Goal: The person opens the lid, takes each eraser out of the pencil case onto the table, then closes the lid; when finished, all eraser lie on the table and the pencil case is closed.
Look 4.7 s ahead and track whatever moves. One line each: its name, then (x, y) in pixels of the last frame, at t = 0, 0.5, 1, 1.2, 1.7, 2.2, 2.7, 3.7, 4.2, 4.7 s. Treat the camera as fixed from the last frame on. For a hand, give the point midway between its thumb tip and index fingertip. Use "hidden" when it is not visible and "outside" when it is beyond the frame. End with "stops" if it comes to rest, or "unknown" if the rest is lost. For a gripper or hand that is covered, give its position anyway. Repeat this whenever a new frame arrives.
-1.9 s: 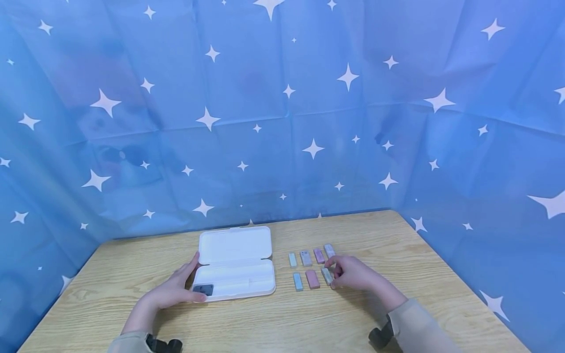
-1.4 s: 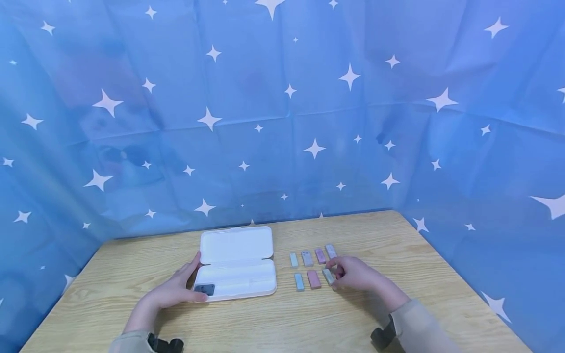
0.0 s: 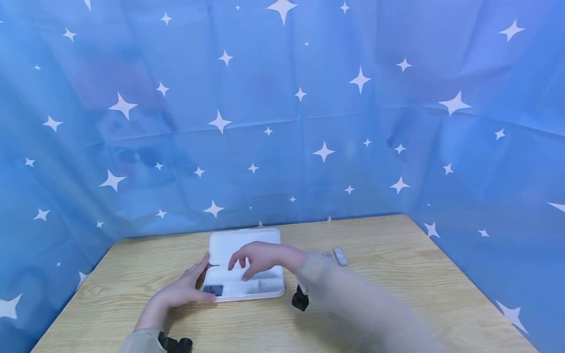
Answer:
dark blue eraser: (213, 290) (213, 290) (214, 289) (215, 289) (217, 290) (217, 290) (224, 289) (243, 267) (258, 268) (279, 269)
right hand: (243, 276) (224, 288) (221, 293) (221, 294) (224, 293) (223, 293) (231, 291) (249, 271) (263, 271) (284, 272)

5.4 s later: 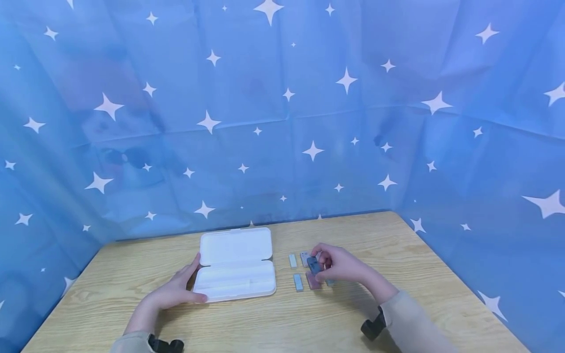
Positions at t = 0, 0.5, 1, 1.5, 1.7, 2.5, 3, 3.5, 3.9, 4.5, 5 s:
dark blue eraser: (314, 265) (334, 264) (341, 267) (340, 270) stops
right hand: (320, 268) (341, 267) (348, 270) (347, 273) (347, 274) (346, 275) (347, 274) (325, 249) (295, 223) (273, 223) (272, 227)

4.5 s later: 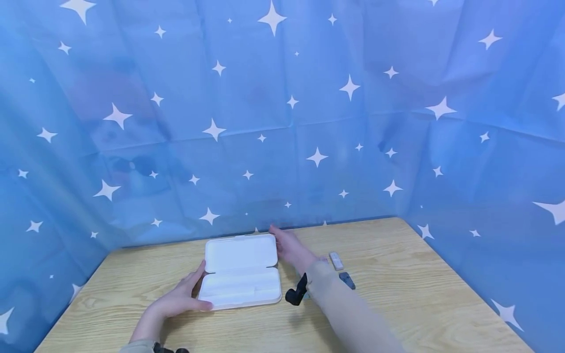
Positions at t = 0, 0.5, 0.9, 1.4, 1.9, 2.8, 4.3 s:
white pencil case: (240, 273) (240, 272) (240, 271) (239, 277) (237, 286) (238, 289) (239, 281)
right hand: (278, 229) (277, 233) (274, 232) (270, 243) (269, 275) (270, 291) (270, 282)

